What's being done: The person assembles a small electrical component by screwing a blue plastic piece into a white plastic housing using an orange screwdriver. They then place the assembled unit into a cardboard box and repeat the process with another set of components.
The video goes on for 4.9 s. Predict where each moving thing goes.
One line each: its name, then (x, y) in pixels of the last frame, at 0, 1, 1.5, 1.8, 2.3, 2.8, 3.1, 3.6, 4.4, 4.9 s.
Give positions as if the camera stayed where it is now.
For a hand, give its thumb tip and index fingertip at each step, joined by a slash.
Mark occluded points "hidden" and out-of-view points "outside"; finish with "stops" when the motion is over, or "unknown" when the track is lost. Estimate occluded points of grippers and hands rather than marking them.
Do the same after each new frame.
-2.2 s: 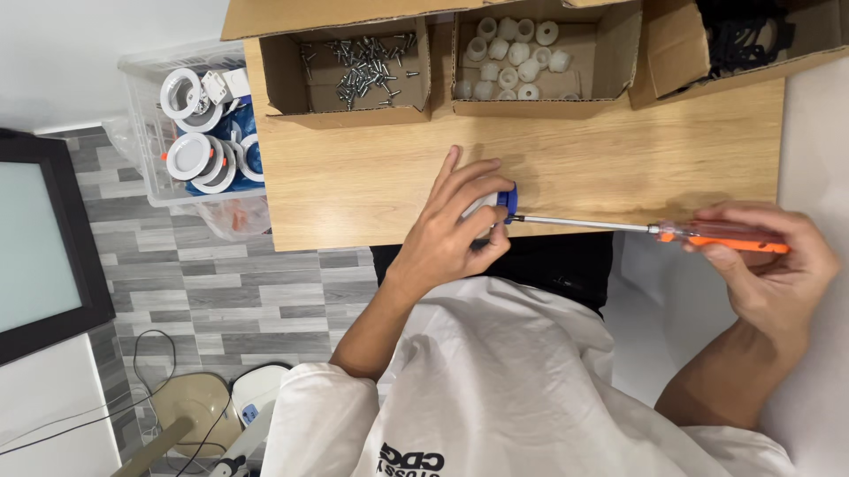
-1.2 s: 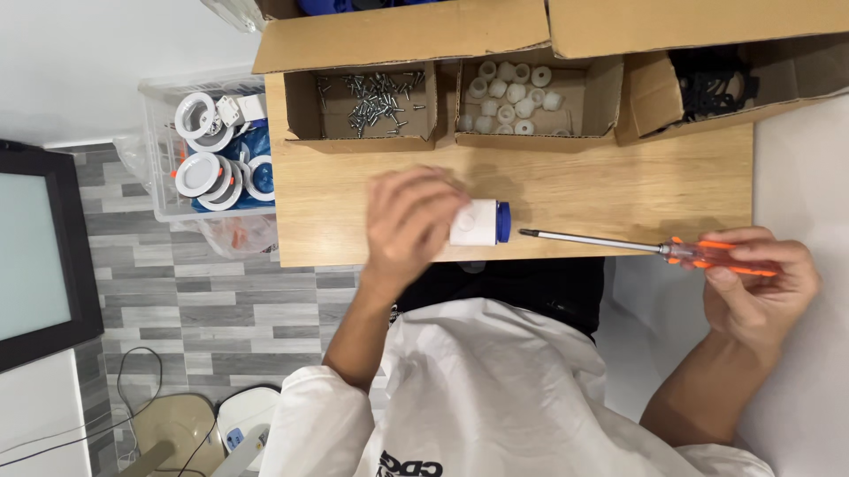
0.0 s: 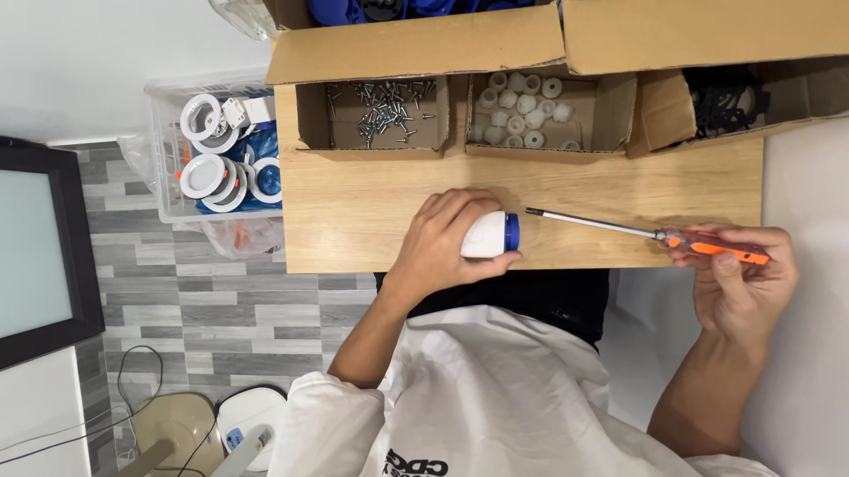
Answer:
orange-handled screwdriver: (655, 235) (635, 245) (629, 246) (624, 245) (621, 246) stops
white plastic housing: (483, 235) (477, 218) stops
blue socket with flip lid: (512, 232) (506, 213) stops
left hand: (518, 253)/(496, 210) (510, 237)/(507, 217) (509, 238)/(510, 217) (507, 237)/(511, 218) stops
right hand: (725, 255)/(727, 236) (701, 259)/(700, 245) (692, 255)/(692, 243) (691, 239)/(680, 248) (662, 269)/(670, 248) (671, 245)/(670, 224) (667, 265)/(681, 238) (661, 257)/(665, 245) (657, 269)/(676, 252) (663, 255)/(666, 246)

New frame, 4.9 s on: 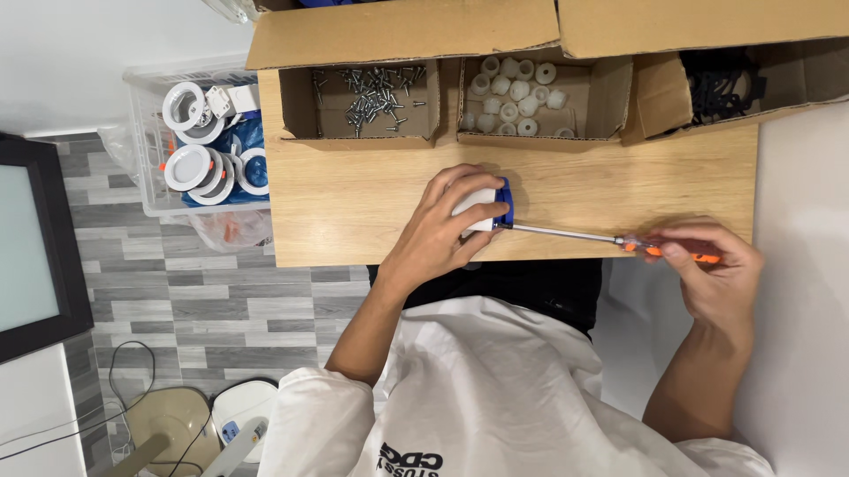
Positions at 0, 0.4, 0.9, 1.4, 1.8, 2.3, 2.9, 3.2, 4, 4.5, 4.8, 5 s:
orange-handled screwdriver: (618, 240) (617, 239) (619, 237) (621, 240) (620, 243) (621, 240) (623, 239) (624, 241) (644, 248) (646, 222) (641, 215) (628, 209)
left hand: (500, 223)/(506, 209) (501, 224)/(505, 209) (500, 224)/(505, 210) (497, 225)/(504, 211) (494, 225)/(503, 211) (495, 225)/(505, 212) (491, 226)/(504, 214) (495, 224)/(503, 214) (512, 231)/(507, 235) (408, 144)/(395, 143) (451, 176)/(431, 172) (526, 249)/(516, 190)
right hand: (662, 243)/(664, 234) (673, 229)/(660, 231) (651, 254)/(670, 231) (660, 252)/(679, 237) (671, 232)/(661, 235) (650, 257)/(672, 234) (650, 258)/(674, 236) (667, 243)/(672, 238) (694, 269)/(713, 260) (684, 247)/(704, 240) (669, 237)/(690, 218) (652, 232)/(671, 214)

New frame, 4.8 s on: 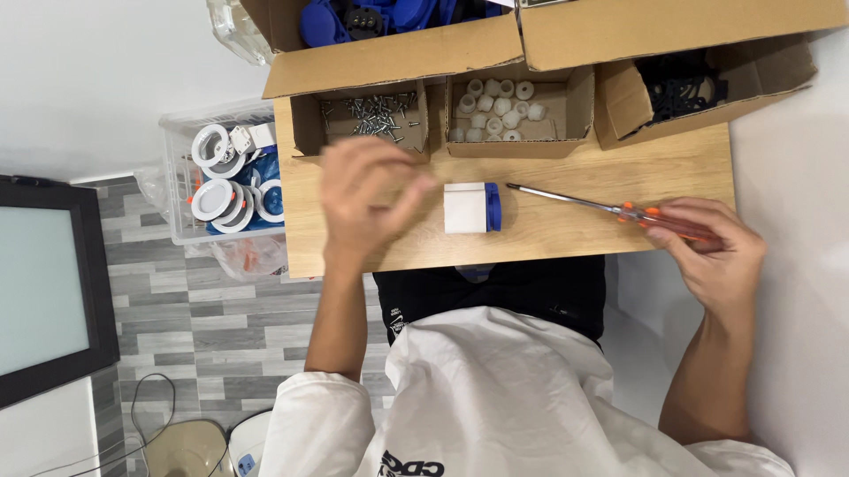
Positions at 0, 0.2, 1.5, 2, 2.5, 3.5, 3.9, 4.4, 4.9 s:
orange-handled screwdriver: (620, 211) (606, 206) (583, 197) (583, 197) (583, 197) (583, 197) (583, 197) (586, 198) (593, 218)
blue socket with flip lid: (492, 207) (494, 211) (474, 202) (477, 222) (482, 234) (393, 219) (413, 224) (442, 229) (454, 224)
black rubber gasket: hidden hidden hidden hidden (499, 226) (595, 178) hidden hidden hidden
left hand: (434, 176)/(417, 174) (509, 242)/(496, 190) (497, 229)/(497, 185) (500, 258)/(483, 211) (499, 273)/(484, 222) (362, 223)/(389, 197) (377, 207)/(414, 198) (403, 219)/(443, 199) (428, 217)/(460, 190)
right hand: (648, 230)/(665, 210) (631, 226)/(645, 207) (495, 239)/(503, 189) (498, 245)/(494, 192) (511, 219)/(506, 207) (634, 183)/(640, 170) (764, 85)/(771, 47) (548, 196)/(547, 178) (593, 220)/(585, 208)

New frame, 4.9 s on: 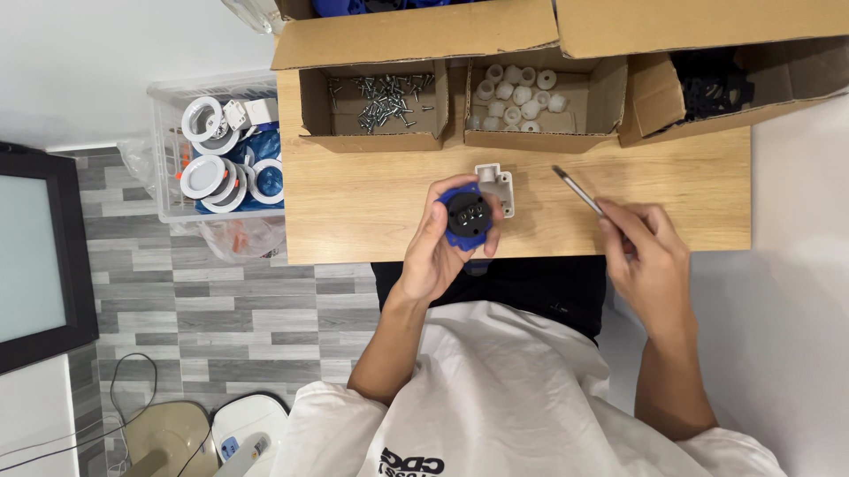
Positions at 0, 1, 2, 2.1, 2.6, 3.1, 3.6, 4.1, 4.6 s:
orange-handled screwdriver: (606, 216) (525, 260) (510, 254) (508, 252) (502, 253) (498, 243) (501, 260) (494, 255) (493, 247)
blue socket with flip lid: (466, 216) (486, 199) (474, 203) (471, 204) (462, 202) (469, 203) stops
left hand: (440, 207)/(473, 180) (456, 187)/(488, 172) (437, 197)/(473, 191) (434, 200)/(469, 192) (423, 198)/(456, 187) (435, 204)/(466, 192) (439, 201)/(473, 192) stops
right hand: (606, 218)/(599, 205) (531, 272)/(518, 240) (516, 271)/(502, 242) (512, 270)/(500, 241) (508, 271)/(496, 249) (514, 266)/(498, 239) (508, 280)/(492, 251) (502, 277)/(489, 250) (506, 271)/(488, 247)

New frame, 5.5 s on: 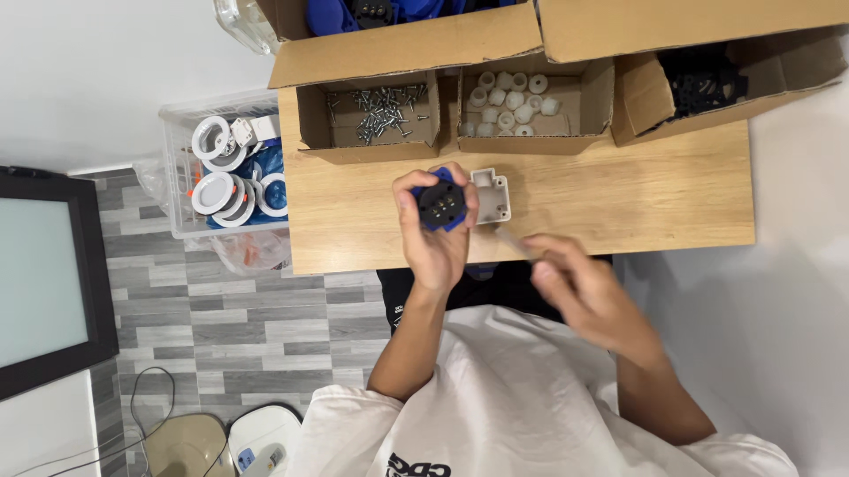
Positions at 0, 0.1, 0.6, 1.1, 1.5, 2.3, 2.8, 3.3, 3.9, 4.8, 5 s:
orange-handled screwdriver: (537, 260) (562, 233) (622, 199) stops
blue socket with flip lid: (440, 203) (436, 201) (447, 212) (463, 226) (468, 231) (511, 244) (517, 255) (520, 260) (514, 261) (509, 253) (510, 251)
left hand: (399, 193)/(430, 185) (396, 196)/(425, 181) (433, 234)/(442, 187) (468, 258)/(451, 210) (460, 260)/(460, 205) (479, 245)/(523, 208) (483, 238)/(526, 223) (497, 241)/(531, 253) (482, 238)/(519, 239) (519, 280)/(506, 216) (535, 279)/(508, 220)
right hand: (542, 270)/(527, 242) (565, 243)/(558, 226) (615, 199)/(589, 187) (598, 193)/(581, 187) (589, 205)/(582, 198) (511, 259)/(515, 225) (523, 284)/(530, 242) (582, 214)/(569, 233) (522, 288)/(537, 239) (547, 268)/(552, 218) (547, 260)/(543, 214)

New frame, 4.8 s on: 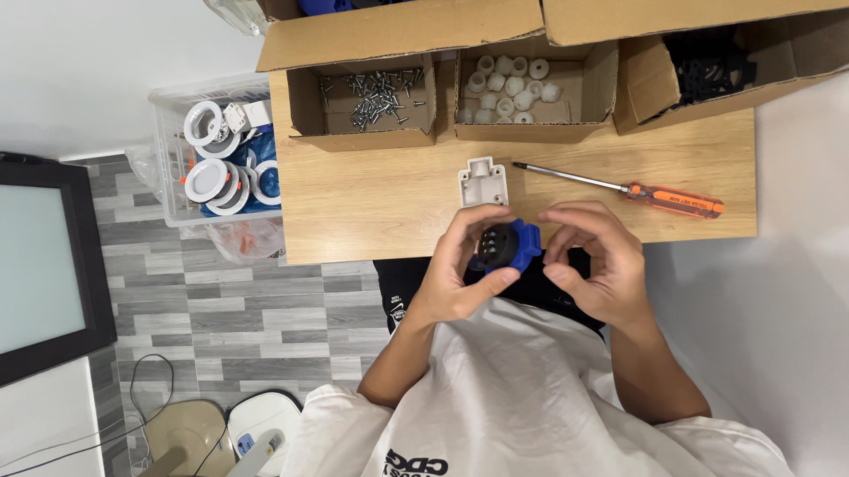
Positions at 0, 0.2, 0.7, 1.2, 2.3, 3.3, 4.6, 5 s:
left hand: (517, 274)/(504, 208) (533, 273)/(506, 212) (524, 263)/(496, 203) (509, 261)/(498, 223) (506, 251)/(507, 232) (506, 264)/(495, 219) (497, 262)/(482, 219) (501, 262)/(492, 245)
right hand: (546, 262)/(551, 210) (546, 254)/(542, 206) (549, 234)/(546, 210) (543, 239)/(541, 201) (534, 245)/(525, 201) (528, 255)/(529, 206) (511, 271)/(521, 225) (513, 261)/(520, 213)

